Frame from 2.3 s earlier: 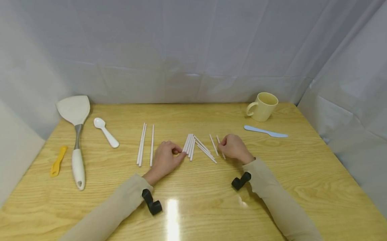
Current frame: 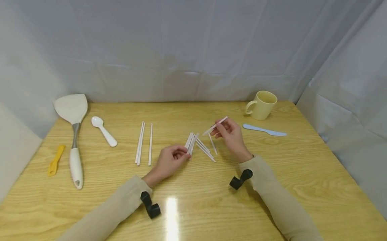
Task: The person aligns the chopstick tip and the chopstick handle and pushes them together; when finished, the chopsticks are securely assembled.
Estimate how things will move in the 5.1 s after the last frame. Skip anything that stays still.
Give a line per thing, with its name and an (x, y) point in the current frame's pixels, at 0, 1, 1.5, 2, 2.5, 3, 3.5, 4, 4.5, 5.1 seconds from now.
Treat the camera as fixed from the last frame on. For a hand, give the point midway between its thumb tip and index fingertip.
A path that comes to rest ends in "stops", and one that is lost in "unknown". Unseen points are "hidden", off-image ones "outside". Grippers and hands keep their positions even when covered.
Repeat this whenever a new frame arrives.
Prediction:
white chopstick handle: (193, 145) (195, 148) (196, 150) (196, 154) (202, 164) (199, 170) (192, 163) (170, 151) (159, 149) (156, 154)
white chopstick tip: (215, 126) (214, 128) (213, 130) (212, 132) (207, 136) (203, 139) (192, 133) (168, 123) (156, 124) (154, 133)
left hand: (185, 154) (187, 156) (187, 158) (190, 162) (197, 162) (197, 163) (190, 156) (169, 144) (158, 144) (155, 150)
right hand: (210, 123) (210, 124) (209, 126) (207, 128) (200, 134) (196, 136) (201, 134) (206, 136) (207, 138) (208, 140)

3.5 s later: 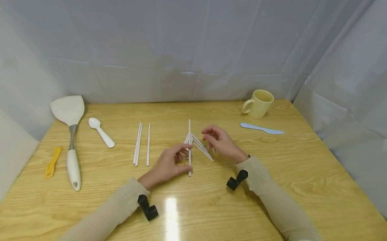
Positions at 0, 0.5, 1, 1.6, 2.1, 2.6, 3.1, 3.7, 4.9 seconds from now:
white chopstick handle: (190, 163) (168, 151) (157, 149) (154, 154) (149, 154) stops
white chopstick tip: (190, 133) (166, 123) (153, 124) (152, 133) stops
white chopstick handle: (186, 139) (186, 139) (186, 139) (186, 139) (186, 139) (186, 139) (186, 139) (186, 139) (180, 147)
white chopstick tip: (211, 144) (211, 144) (211, 144) (211, 144) (211, 143) (213, 138) (216, 133) (218, 134) (214, 136)
left hand: (188, 156) (166, 144) (156, 145) (153, 151) (150, 152) (154, 148) (166, 148) (177, 152) (176, 155)
right hand: (198, 134) (203, 136) (205, 138) (206, 140) (207, 143) (210, 139) stops

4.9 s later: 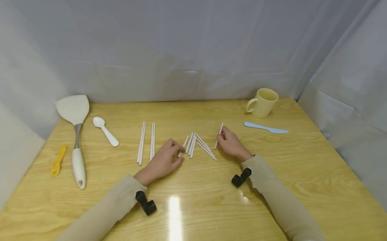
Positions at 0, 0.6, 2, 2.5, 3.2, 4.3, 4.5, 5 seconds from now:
white chopstick handle: (184, 146) (183, 150) (189, 146) (192, 151) stops
white chopstick tip: (219, 135) (219, 137) (212, 124) (207, 121) (202, 125) (201, 129) stops
left hand: (180, 154) (177, 154) (184, 150) (187, 156) (189, 158) stops
right hand: (213, 136) (212, 136) (205, 125) (200, 120) (196, 124) (195, 131) (194, 132) (196, 134)

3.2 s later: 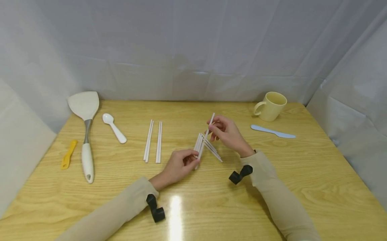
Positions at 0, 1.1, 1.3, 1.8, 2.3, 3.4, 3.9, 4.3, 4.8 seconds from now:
white chopstick handle: (201, 151) (201, 153) (201, 153) (200, 151) (202, 169) (190, 160) (176, 151) (173, 152) (171, 152)
white chopstick tip: (209, 126) (208, 130) (208, 130) (211, 131) (204, 138) (191, 131) (177, 124) (174, 131) (171, 131)
left hand: (195, 158) (196, 161) (195, 161) (195, 160) (201, 161) (189, 155) (176, 145) (171, 148) (169, 149)
right hand: (203, 125) (201, 132) (201, 132) (203, 134) (196, 136) (205, 134) (208, 139) (207, 141) (207, 143)

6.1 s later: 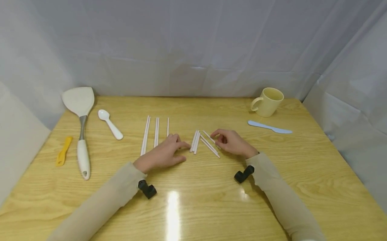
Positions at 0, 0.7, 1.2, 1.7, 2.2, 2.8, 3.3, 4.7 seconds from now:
white chopstick handle: (193, 141) (190, 148) (189, 147) (188, 147) (195, 139) (199, 144) (205, 155) (206, 155)
white chopstick tip: (211, 139) (211, 139) (213, 139) (218, 132) (219, 127) (220, 127) (214, 128) (213, 128)
left hand: (184, 152) (185, 156) (184, 155) (181, 153) (187, 146) (193, 154) (200, 165) (199, 165)
right hand: (207, 140) (210, 141) (212, 143) (214, 138) (214, 133) (212, 131) (206, 130) (206, 132)

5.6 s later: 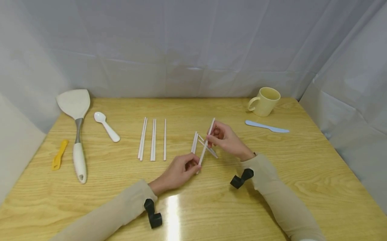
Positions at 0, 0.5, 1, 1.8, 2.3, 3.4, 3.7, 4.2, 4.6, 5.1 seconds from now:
white chopstick handle: (203, 155) (204, 158) (202, 166) (185, 150) (175, 148) (167, 149) (167, 149) (167, 146) stops
white chopstick tip: (210, 130) (208, 130) (203, 135) (186, 122) (171, 123) (167, 128) stops
left hand: (196, 165) (199, 161) (200, 162) (184, 145) (174, 144) (167, 148) (167, 147) (180, 147) (187, 153) (186, 158)
right hand: (202, 136) (201, 135) (195, 139) (200, 137) (203, 139) (201, 143) (201, 145) (203, 143) (208, 141) (208, 141)

